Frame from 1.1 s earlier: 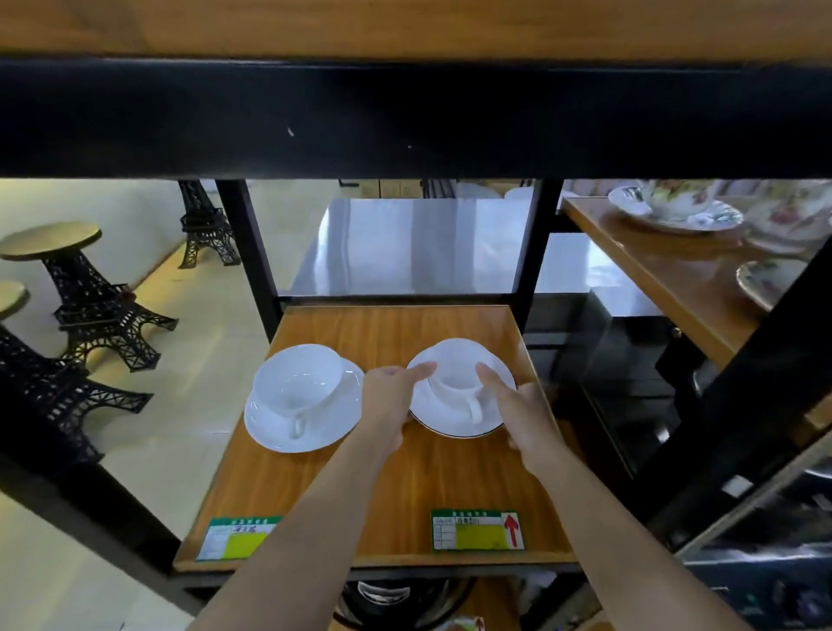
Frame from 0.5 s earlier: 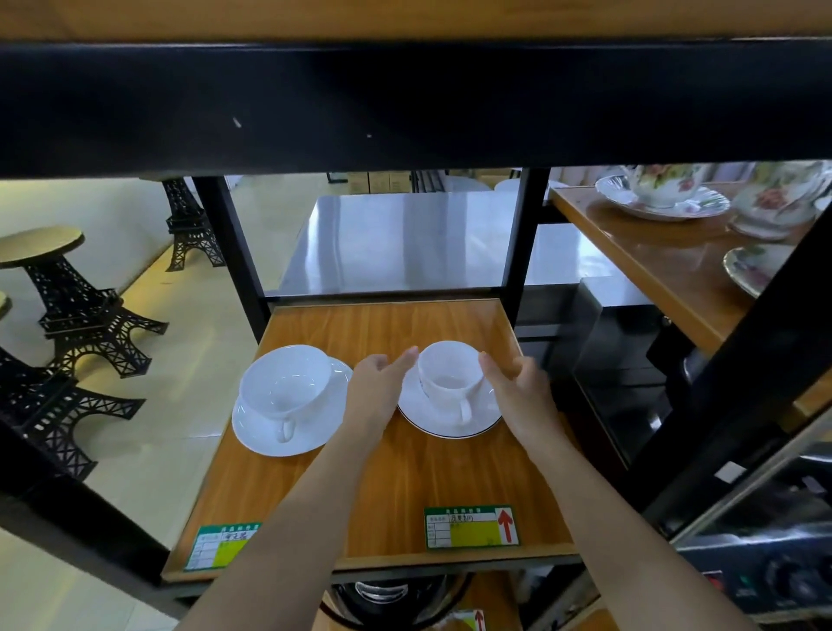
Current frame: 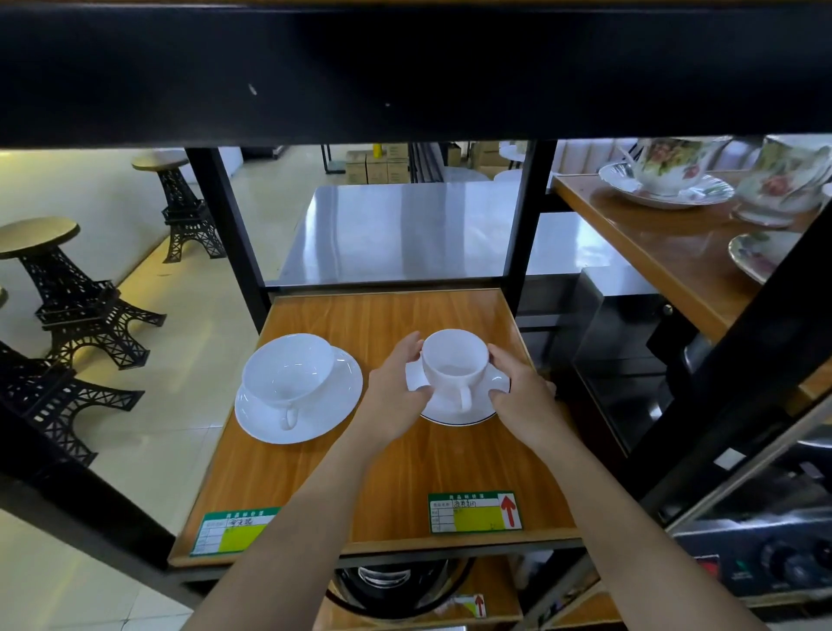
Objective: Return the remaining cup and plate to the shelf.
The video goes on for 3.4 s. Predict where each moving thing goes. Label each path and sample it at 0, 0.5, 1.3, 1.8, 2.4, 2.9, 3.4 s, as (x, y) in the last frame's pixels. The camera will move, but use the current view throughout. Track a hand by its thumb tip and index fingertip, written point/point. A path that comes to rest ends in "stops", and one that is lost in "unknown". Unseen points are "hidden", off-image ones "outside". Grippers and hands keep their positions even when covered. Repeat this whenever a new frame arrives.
wide white cup with plain saucer: (296, 386) (296, 386) (290, 388) (299, 387) (310, 385) stops
left hand: (441, 378)/(420, 328) (378, 333)/(349, 297) (226, 368)/(228, 366) (226, 396)/(205, 396) (254, 412)/(247, 401) (263, 408)/(252, 397) (250, 395)/(237, 387)
right hand: (489, 383)/(486, 338) (486, 343)/(490, 310) (333, 424)/(339, 354) (350, 400)/(374, 378) (353, 407)/(367, 392) (356, 394)/(375, 385) (409, 381)/(407, 387)

